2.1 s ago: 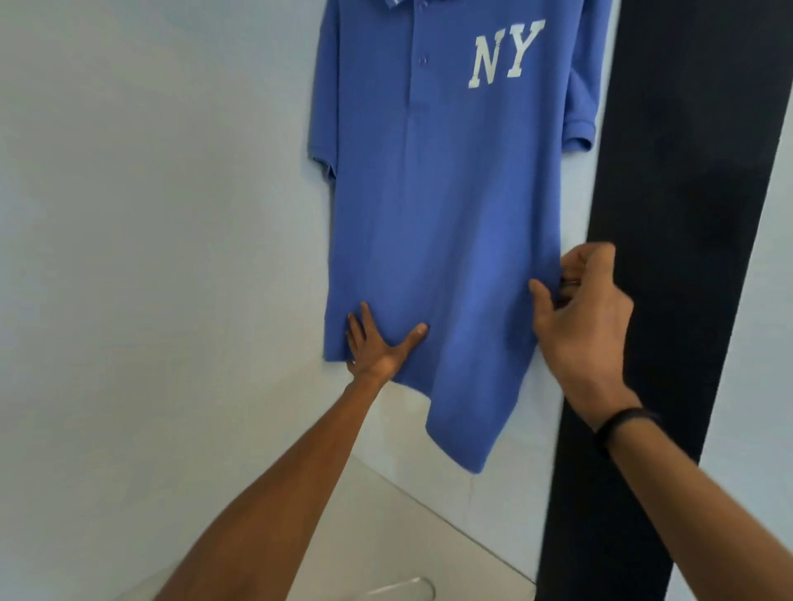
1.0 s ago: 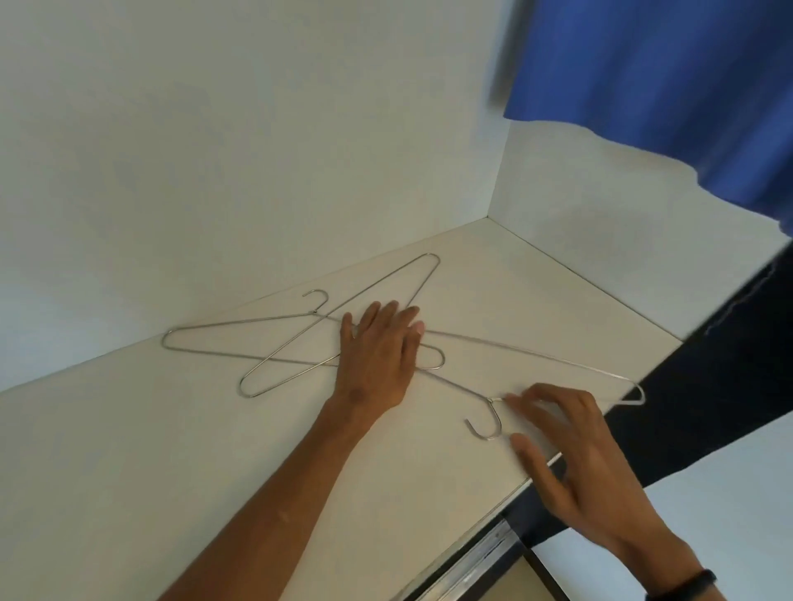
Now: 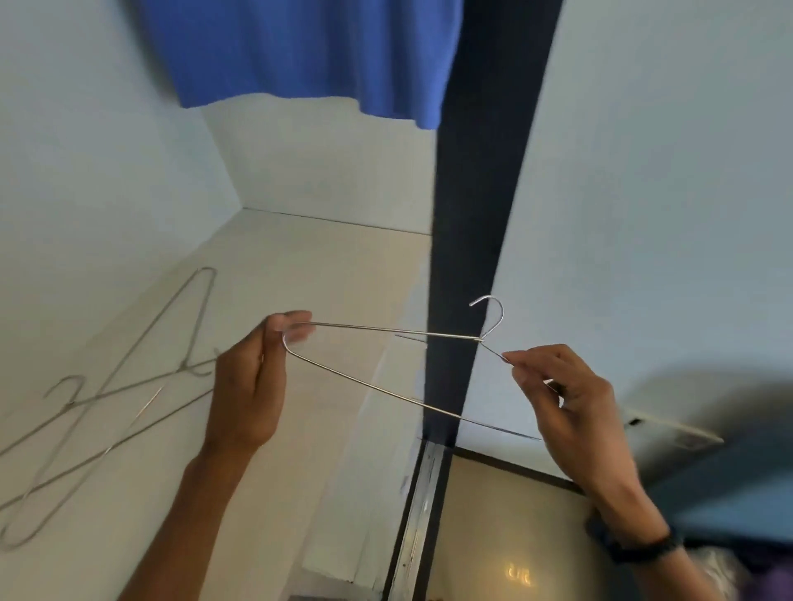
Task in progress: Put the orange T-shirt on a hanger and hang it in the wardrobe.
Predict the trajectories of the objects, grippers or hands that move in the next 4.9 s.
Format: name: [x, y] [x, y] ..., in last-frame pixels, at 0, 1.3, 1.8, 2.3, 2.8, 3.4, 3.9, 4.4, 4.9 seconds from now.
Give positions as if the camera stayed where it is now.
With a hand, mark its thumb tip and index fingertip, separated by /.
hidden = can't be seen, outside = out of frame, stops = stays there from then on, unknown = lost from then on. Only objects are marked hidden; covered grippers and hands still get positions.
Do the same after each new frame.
silver wire hanger: [456, 369] outside outside outside outside stops
left hand: [273, 319]/[306, 321] outside outside outside outside outside unknown
right hand: [518, 374]/[502, 361] outside outside outside outside unknown

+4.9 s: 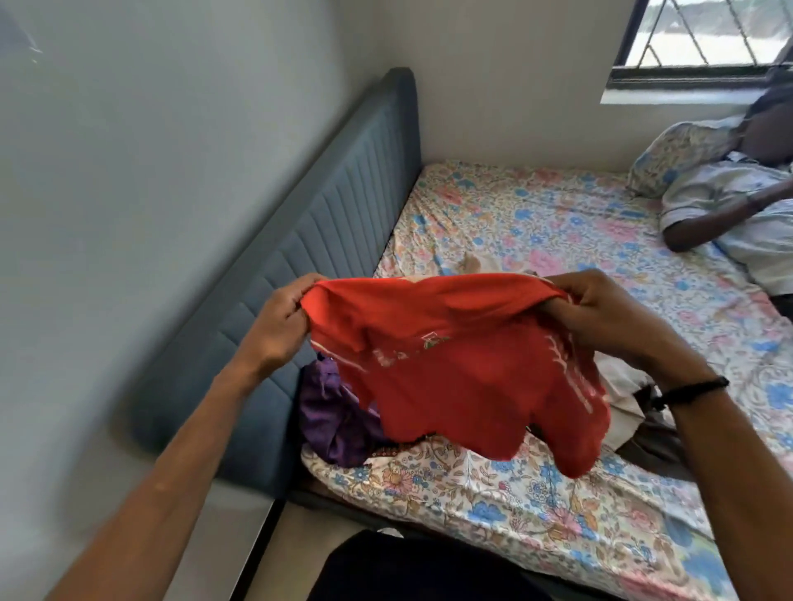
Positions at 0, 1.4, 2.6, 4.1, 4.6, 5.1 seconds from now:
orange polo T-shirt: [461, 359] [456, 371] [417, 586] [421, 394] [423, 409] [425, 420]
left hand: [318, 304]/[336, 302] [403, 431]/[348, 369] [282, 541]/[267, 525] [367, 462]/[354, 468] [355, 484]/[351, 489] [371, 507]/[358, 504]
right hand: [529, 294]/[529, 320] [423, 300]/[435, 306] [531, 457]/[549, 453] [487, 513]/[505, 518] [513, 520]/[514, 528] [510, 537]/[528, 544]

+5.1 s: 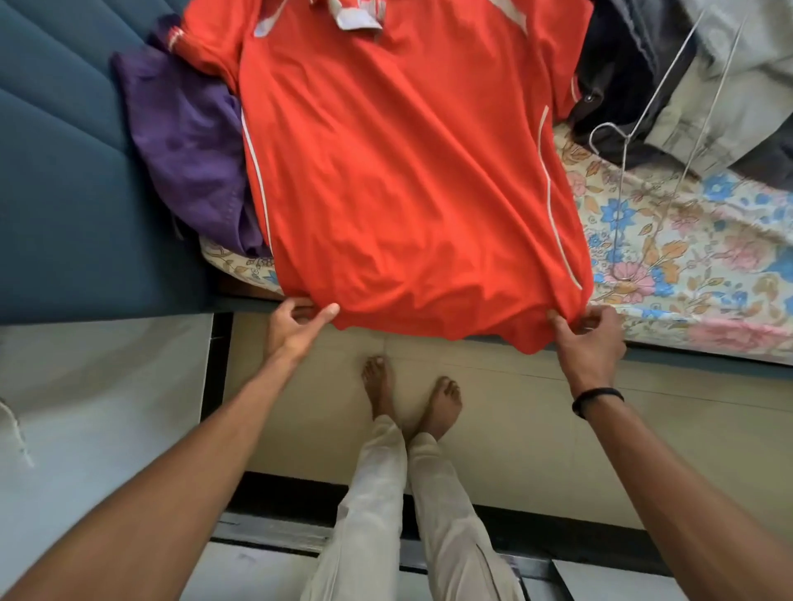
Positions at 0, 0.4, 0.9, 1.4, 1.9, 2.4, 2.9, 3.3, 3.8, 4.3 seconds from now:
orange polo T-shirt: [403, 167] [411, 194] [401, 158] [404, 161] [408, 222] [406, 205] [414, 205] [400, 173] [414, 147] [461, 107]
left hand: [336, 308]/[317, 306] [296, 326]/[292, 340] [299, 277]/[285, 286] [279, 286]/[259, 291] [318, 339]/[297, 345] [263, 278]/[251, 290] [437, 98]/[430, 83] [606, 67]/[589, 62] [545, 122]/[536, 95] outside
right hand: [551, 313]/[577, 318] [586, 363]/[582, 344] [561, 299]/[571, 311] [560, 295]/[557, 300] [571, 309]/[590, 323] [604, 271]/[603, 281] [575, 113]/[575, 75] [587, 93]/[592, 118] [620, 146]/[631, 138] [705, 92]/[716, 100]

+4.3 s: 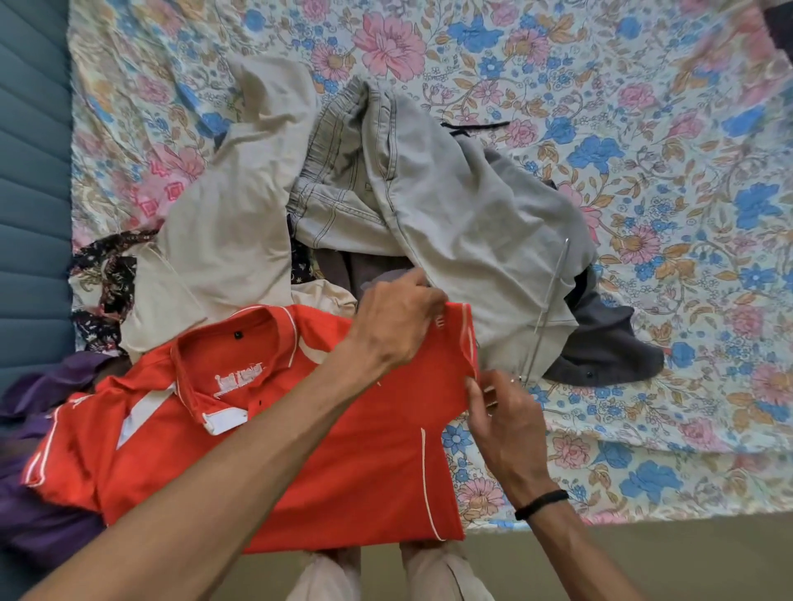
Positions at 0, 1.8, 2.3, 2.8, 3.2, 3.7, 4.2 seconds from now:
silver wire hanger: [540, 335] [170, 444] [214, 367] [250, 341] [263, 348] [278, 341] [267, 317]
orange polo T-shirt: [266, 440] [205, 469] [223, 456] [216, 458] [213, 467] [201, 467] [242, 450]
left hand: [441, 302]/[442, 301] [153, 380]/[154, 406] [161, 388]/[156, 390] [156, 391]/[148, 383] [122, 398]/[129, 393] [115, 378]/[120, 376] [207, 418]/[225, 407]
right hand: [467, 382]/[475, 390] [79, 391]/[114, 403] [140, 312]/[181, 329] [178, 314]/[210, 317] [214, 332]/[245, 319] [223, 330]/[254, 315] [179, 315]/[205, 286]

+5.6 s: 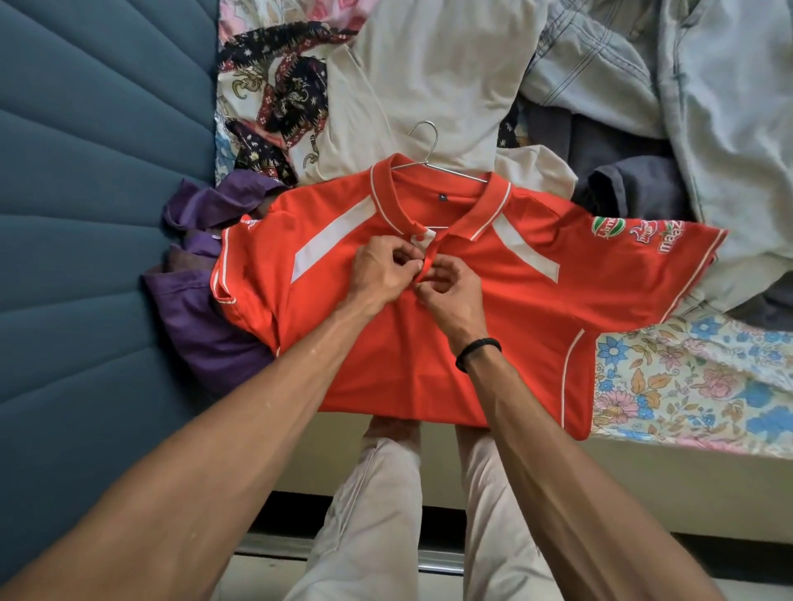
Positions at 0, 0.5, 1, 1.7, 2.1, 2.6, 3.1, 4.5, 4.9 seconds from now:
left hand: [416, 267]/[419, 262] [416, 263]/[417, 258] [411, 264]/[415, 257] [431, 263]/[423, 264] [416, 263]/[420, 253] [426, 239]/[430, 225] [434, 218]/[431, 227] [428, 231]/[428, 236] [423, 231]/[423, 257]
right hand: [417, 284]/[426, 266] [432, 272]/[429, 276] [420, 270]/[420, 278] [426, 275]/[426, 275] [430, 277]/[432, 276] [448, 251]/[449, 254] [453, 252]/[461, 261] [434, 244]/[434, 249] [432, 244]/[431, 248]

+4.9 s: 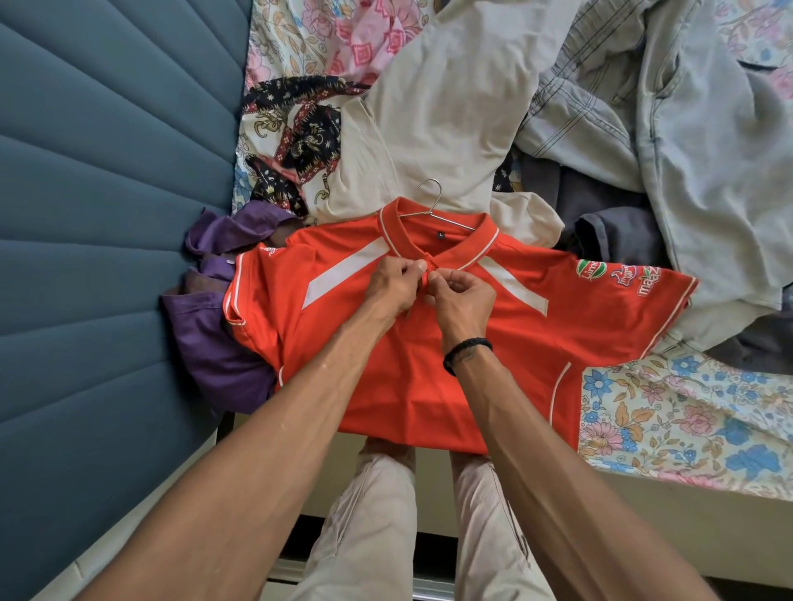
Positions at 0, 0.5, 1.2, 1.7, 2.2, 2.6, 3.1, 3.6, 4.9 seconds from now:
silver wire hanger: [432, 228] [432, 228] [432, 228] [446, 347] hidden hidden hidden hidden hidden
orange polo T-shirt: [419, 344] [416, 346] [427, 349] [442, 478] hidden hidden hidden hidden hidden
left hand: [421, 263]/[421, 288] [420, 263]/[411, 269] [329, 238]/[325, 219] [219, 445]/[201, 416] unknown
right hand: [429, 276]/[428, 280] [430, 282]/[431, 282] [502, 232]/[500, 226] [551, 315]/[561, 312] unknown

